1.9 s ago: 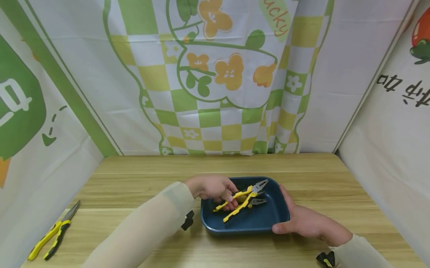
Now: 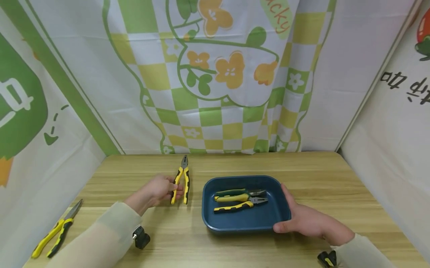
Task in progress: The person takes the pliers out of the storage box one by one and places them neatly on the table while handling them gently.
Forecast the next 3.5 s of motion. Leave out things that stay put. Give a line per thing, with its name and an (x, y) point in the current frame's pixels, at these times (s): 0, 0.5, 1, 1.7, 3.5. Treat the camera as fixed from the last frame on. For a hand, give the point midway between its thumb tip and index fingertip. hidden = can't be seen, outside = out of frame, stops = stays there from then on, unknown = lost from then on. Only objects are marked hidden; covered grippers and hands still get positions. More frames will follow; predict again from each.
yellow and black combination pliers: (182, 179) (174, 187) (177, 189) (174, 191) (106, 213)
left hand: (175, 184) (165, 192) (166, 194) (169, 190) (98, 229)

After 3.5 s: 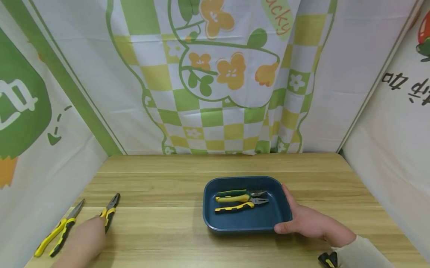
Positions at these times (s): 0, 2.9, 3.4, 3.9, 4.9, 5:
yellow and black combination pliers: (108, 213) hidden hidden hidden (82, 223) (82, 223)

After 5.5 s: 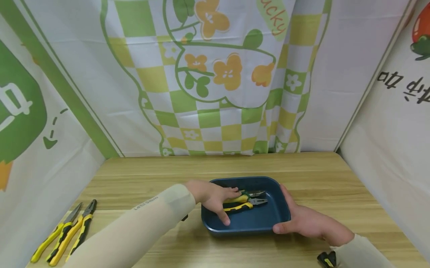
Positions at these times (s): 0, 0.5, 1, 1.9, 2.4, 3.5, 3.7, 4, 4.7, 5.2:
green and yellow pliers: (241, 197) (243, 199) (244, 206) (244, 208) (244, 208) (243, 210) (243, 209) (243, 210) (243, 208) (240, 203)
yellow and black combination pliers: (241, 205) (243, 208) (244, 213) stops
left hand: (231, 206) (231, 209) (239, 199) (234, 183) (233, 190) (229, 196) (230, 199) (230, 203) (228, 205) (225, 201)

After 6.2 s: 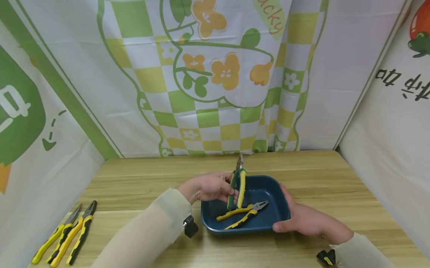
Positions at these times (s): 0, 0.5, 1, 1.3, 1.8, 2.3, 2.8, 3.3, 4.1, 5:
green and yellow pliers: (238, 181) (234, 168) (236, 170) (233, 168) (226, 169) (196, 174) (151, 204) (136, 216) (138, 216) (138, 221)
left hand: (231, 188) (229, 171) (232, 170) (228, 163) (220, 163) (191, 170) (144, 197) (130, 206) (132, 212) (133, 209)

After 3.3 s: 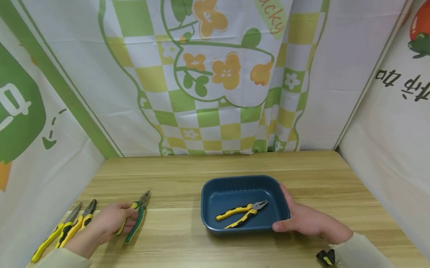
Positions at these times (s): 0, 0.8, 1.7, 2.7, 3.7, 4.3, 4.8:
green and yellow pliers: (136, 214) (139, 215) (137, 219) (125, 218) (108, 219) (105, 218) (104, 216)
left hand: (130, 205) (132, 211) (133, 208) (124, 222) (106, 225) (102, 228) unknown

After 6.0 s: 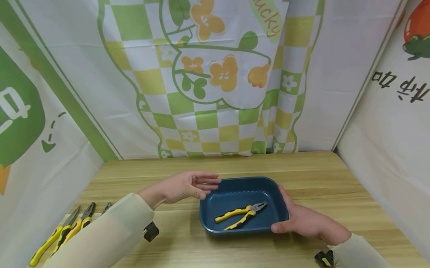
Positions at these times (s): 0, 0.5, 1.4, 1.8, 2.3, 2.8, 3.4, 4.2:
left hand: (208, 184) (227, 191) (234, 200) (238, 203) (235, 202) (234, 207) (232, 208) (230, 214)

